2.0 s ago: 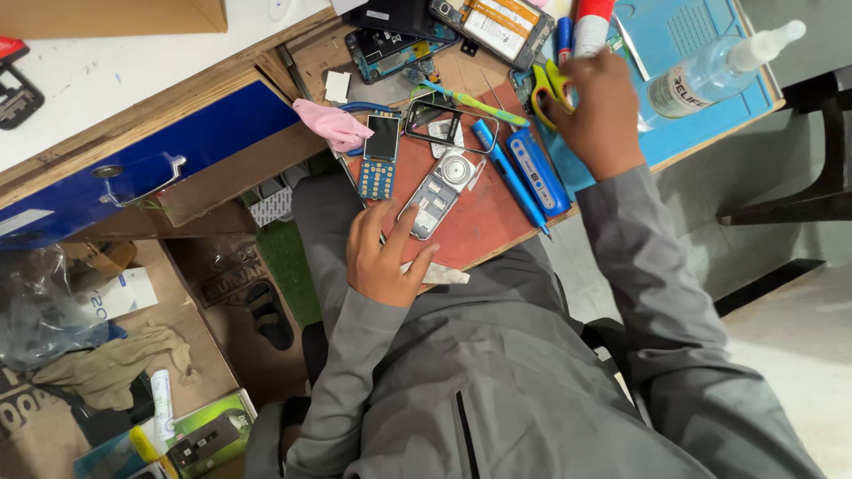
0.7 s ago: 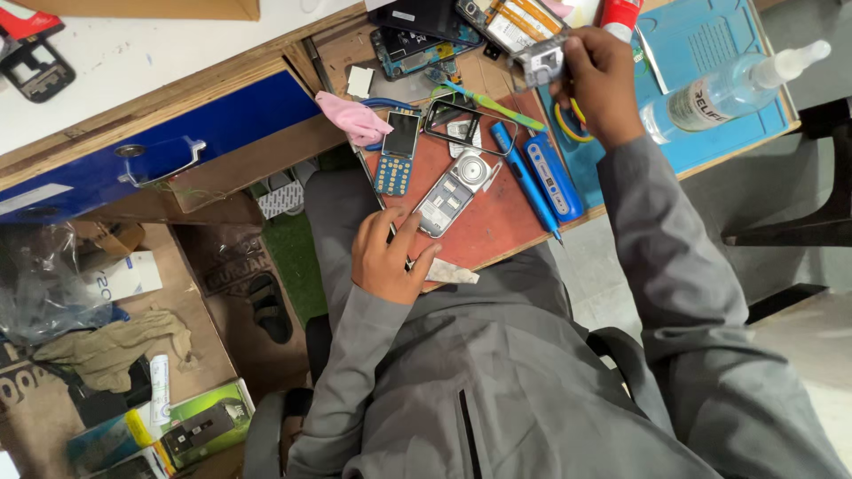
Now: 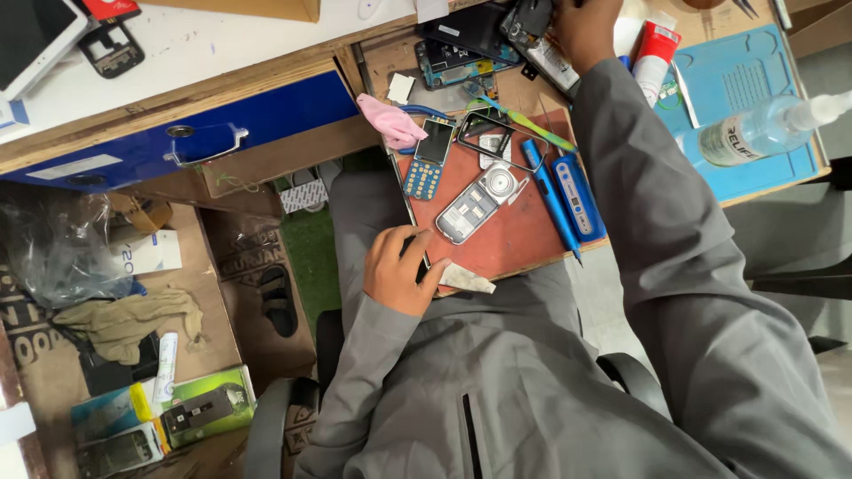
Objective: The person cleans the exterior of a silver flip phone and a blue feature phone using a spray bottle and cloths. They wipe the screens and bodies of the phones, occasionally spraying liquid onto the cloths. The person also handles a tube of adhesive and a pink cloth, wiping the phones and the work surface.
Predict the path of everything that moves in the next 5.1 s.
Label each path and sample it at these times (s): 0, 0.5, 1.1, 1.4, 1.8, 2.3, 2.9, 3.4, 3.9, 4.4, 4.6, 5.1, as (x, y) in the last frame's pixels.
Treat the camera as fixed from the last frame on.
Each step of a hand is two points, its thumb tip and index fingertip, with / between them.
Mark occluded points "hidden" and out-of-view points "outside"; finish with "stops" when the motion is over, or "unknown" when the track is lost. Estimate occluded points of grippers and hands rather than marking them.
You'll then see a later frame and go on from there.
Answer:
blue feature phone board with screen: (429, 160) (429, 160) (429, 160) (429, 160) (429, 160) (429, 160) (436, 148) (425, 159) (449, 191) (477, 195) (485, 194) (478, 195)
clear spray bottle: (748, 133) (748, 133) (748, 133) (748, 133) (748, 133) (748, 133) (748, 133) (748, 133) (767, 120) (577, 273) (554, 287) (627, 261)
dirty white rag: (466, 278) (466, 278) (466, 278) (466, 278) (469, 278) (462, 231) (485, 139) stops
opened smartphone with orange-striped battery: (552, 61) (552, 34) (553, 28) (550, 27) (555, 51) (551, 62) stops
left hand: (446, 263)/(429, 234) (450, 265)/(433, 235) (454, 264)/(439, 236) (454, 263)/(439, 234) (459, 287)/(458, 256) (445, 253)/(448, 243) (463, 188)/(450, 165) (438, 179)/(417, 153) (462, 216)/(447, 177) (451, 197)/(474, 165) stops
right hand: outside (526, 50)/(550, 1) (523, 42)/outside (519, 39)/outside (560, 43)/(592, 12) (594, 176)/(593, 174) (539, 225)/(542, 216) (594, 188)/(608, 182) (737, 127)/outside (557, 270)/(612, 230) (516, 296)/(554, 249) (613, 262)/(712, 238)

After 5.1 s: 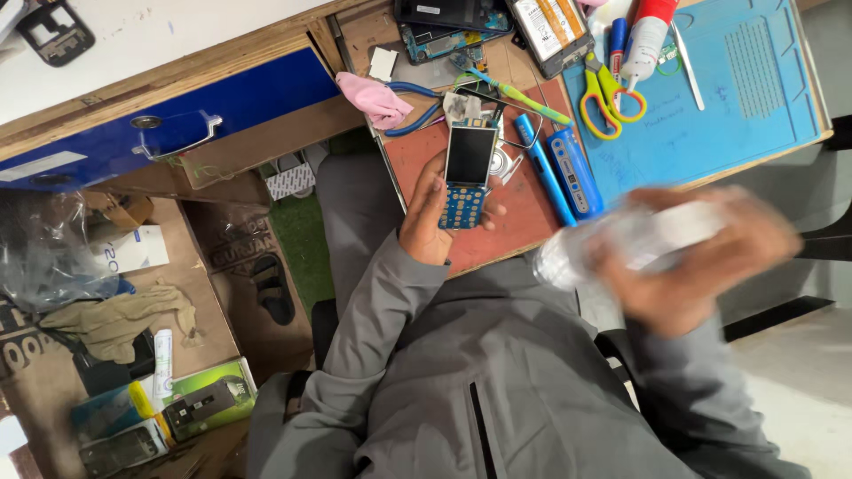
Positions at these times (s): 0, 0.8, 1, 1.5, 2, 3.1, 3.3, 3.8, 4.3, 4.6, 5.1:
blue feature phone board with screen: (466, 177) (422, 188) (422, 193) (403, 206) (401, 217) (416, 197) (433, 189) (442, 187) (406, 179) (399, 187) (429, 229)
clear spray bottle: (626, 242) (716, 138) stops
pink cloth: outside outside outside outside outside outside (520, 112) (472, 178) (456, 176) (453, 166) (416, 161)
dirty white rag: (462, 108) (462, 108) (455, 119) (494, 53) (460, 91) (439, 85) stops
left hand: (434, 179)/(465, 146) (387, 186)/(413, 154) (381, 195)/(410, 153) (367, 203)/(395, 167) (370, 210)/(394, 180) (383, 191)/(411, 159) (397, 181)/(434, 145) (403, 180)/(438, 145) (386, 169)/(396, 148) (377, 174)/(391, 154) (398, 195)/(424, 169)
right hand: (610, 242)/(715, 214) (657, 128)/(726, 110) (474, 135)/(473, 97) (509, 52)/(508, 42) (487, 88)/(475, 64) outside (597, 50)/(570, 45) (488, 153)/(479, 145) (475, 205)/(478, 182) (456, 206)/(462, 196) (438, 222)/(428, 182)

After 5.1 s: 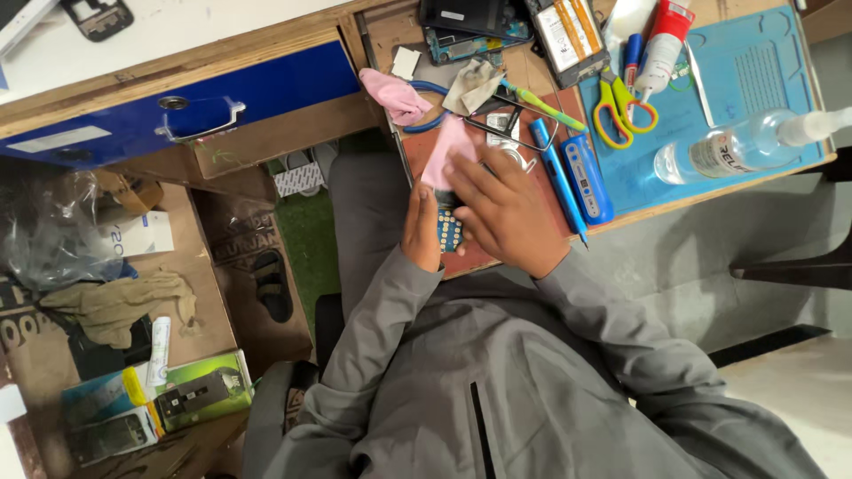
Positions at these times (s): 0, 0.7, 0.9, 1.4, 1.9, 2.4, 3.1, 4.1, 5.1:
blue feature phone board with screen: (449, 224) (451, 222) (447, 224) (446, 220) (466, 203) (463, 193) (492, 194) (492, 208) (495, 218)
pink cloth: (447, 152) (457, 158) (457, 157) (458, 163) (480, 150) (527, 154) (524, 190) (534, 197) (545, 207)
left hand: (420, 188)/(446, 165) (425, 193)/(451, 176) (426, 192)/(446, 170) (427, 194)/(447, 180) (416, 180)/(476, 160) (430, 180)/(462, 146) (477, 212)/(501, 184) (467, 218)/(502, 195) (476, 203)/(517, 218)
right hand: (459, 217)/(452, 176) (459, 226)/(453, 176) (458, 224)/(452, 175) (453, 224)/(451, 175) (515, 166)/(500, 140) (563, 137)/(549, 122) (523, 188)/(518, 152) (509, 200)/(513, 162) (528, 188)/(524, 184)

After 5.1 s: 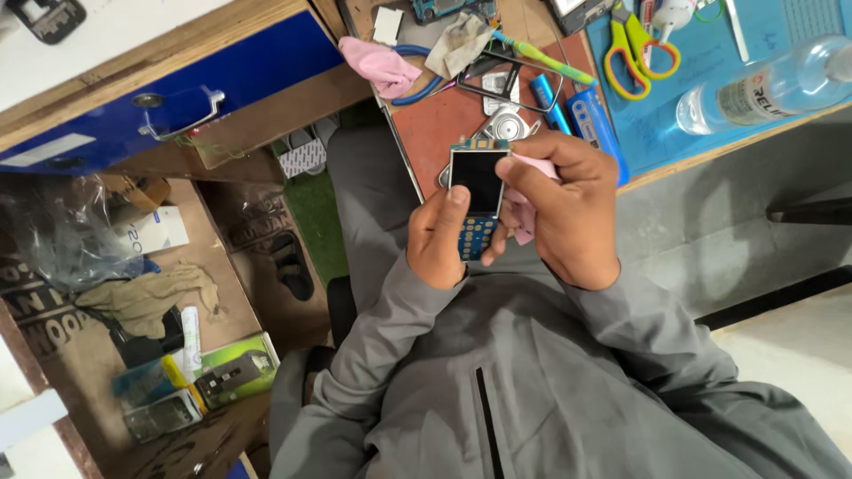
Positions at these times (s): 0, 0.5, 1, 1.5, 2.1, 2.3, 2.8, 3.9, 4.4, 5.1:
blue feature phone board with screen: (475, 202) (463, 185) (510, 204) (492, 206) (494, 210) (499, 212) (507, 211) (505, 202) (498, 202) (442, 179)
pink cloth: (530, 186) (513, 161) (521, 242) (502, 236) (499, 235) (525, 219) (505, 233) (531, 184) (513, 233) (642, 71)
left hand: (452, 189)/(500, 200) (445, 186)/(476, 167) (515, 234)/(493, 175) (489, 238)/(479, 182) (491, 246)/(484, 189) (494, 247)/(489, 191) (500, 245)/(495, 190) (500, 236)/(490, 181) (494, 235)/(483, 178) (420, 169)/(456, 186)
right hand: (504, 168)/(501, 165) (531, 173)/(516, 157) (567, 203)/(523, 209) (566, 170)/(496, 194) (559, 175)/(495, 195) (567, 174)/(499, 192) (581, 163)/(507, 188) (590, 156)/(515, 173) (568, 163)/(509, 177) (631, 94)/(651, 71)

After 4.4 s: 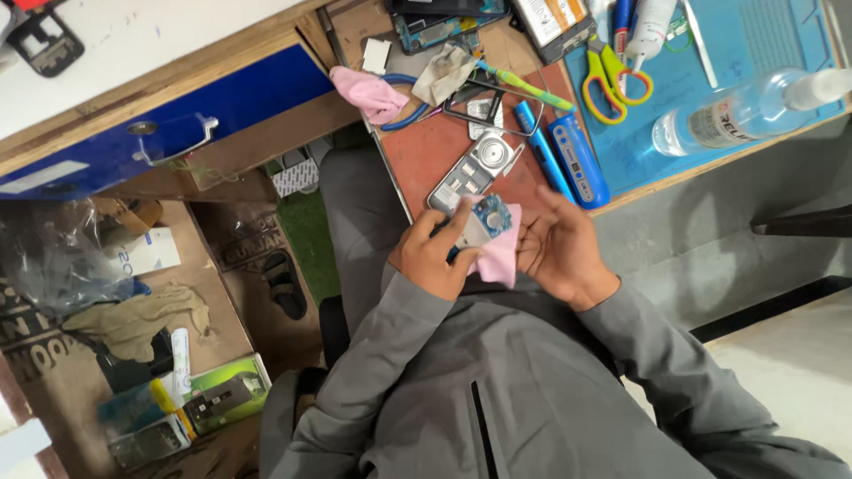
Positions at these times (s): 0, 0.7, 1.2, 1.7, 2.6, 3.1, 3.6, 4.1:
blue feature phone board with screen: (482, 224) (428, 200) (402, 196) (400, 198) (422, 206) (422, 135) (443, 47) (427, 61)
silver phone: (473, 173) (473, 173) (452, 197) (478, 214) (482, 209) (489, 205) stops
pink cloth: (501, 250) (619, 92) (619, 100) stops
crumpled pink cloth: (369, 94) (369, 94) (369, 94) (369, 94) (369, 94) (369, 94) (360, 83) (333, 108)
left hand: (481, 254)/(467, 199) (407, 190)/(443, 205) (372, 186)/(421, 184) (388, 189)/(418, 192) (420, 204)/(432, 200) (418, 153)/(413, 122) (436, 68)/(421, 32) (482, 192)/(458, 156)
right hand: (550, 182)/(494, 197) (608, 116)/(626, 94) (481, 195)/(440, 166) (492, 235)/(474, 218) (514, 224)/(507, 175) (535, 204)/(541, 171) (617, 166)/(619, 147) (715, 124)/outside

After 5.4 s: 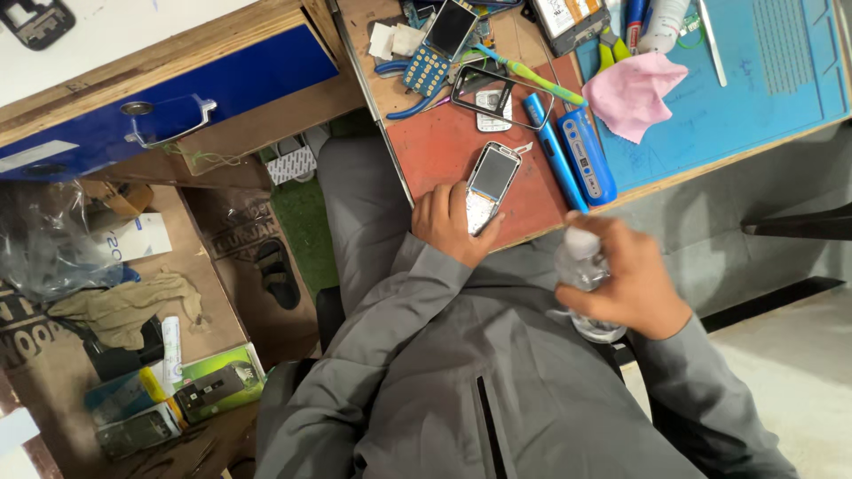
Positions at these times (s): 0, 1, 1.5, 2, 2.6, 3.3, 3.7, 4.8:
silver phone: (487, 186) (486, 183) (488, 171) (485, 173) (464, 194) (449, 175) (446, 175) (443, 154)
clear spray bottle: (590, 282) (597, 284) (786, 105) (783, 100) (768, 98) stops
pink cloth: (634, 94) (634, 94) (634, 94) (634, 94) (587, 92) (462, 136) (444, 129) (472, 143)
left hand: (499, 216)/(465, 183) (481, 226)/(435, 187) (500, 192)/(462, 141) (499, 187)/(471, 158) (437, 158)/(470, 156) (421, 158)/(465, 134) (425, 171)/(441, 132) (410, 155)/(437, 120)
right hand: (561, 284)/(578, 217) (568, 287)/(594, 215) (760, 113)/outside (696, 117)/(750, 90) (597, 109)/(604, 108) (459, 214)/(459, 159) (458, 210)/(455, 158) (469, 214)/(464, 164)

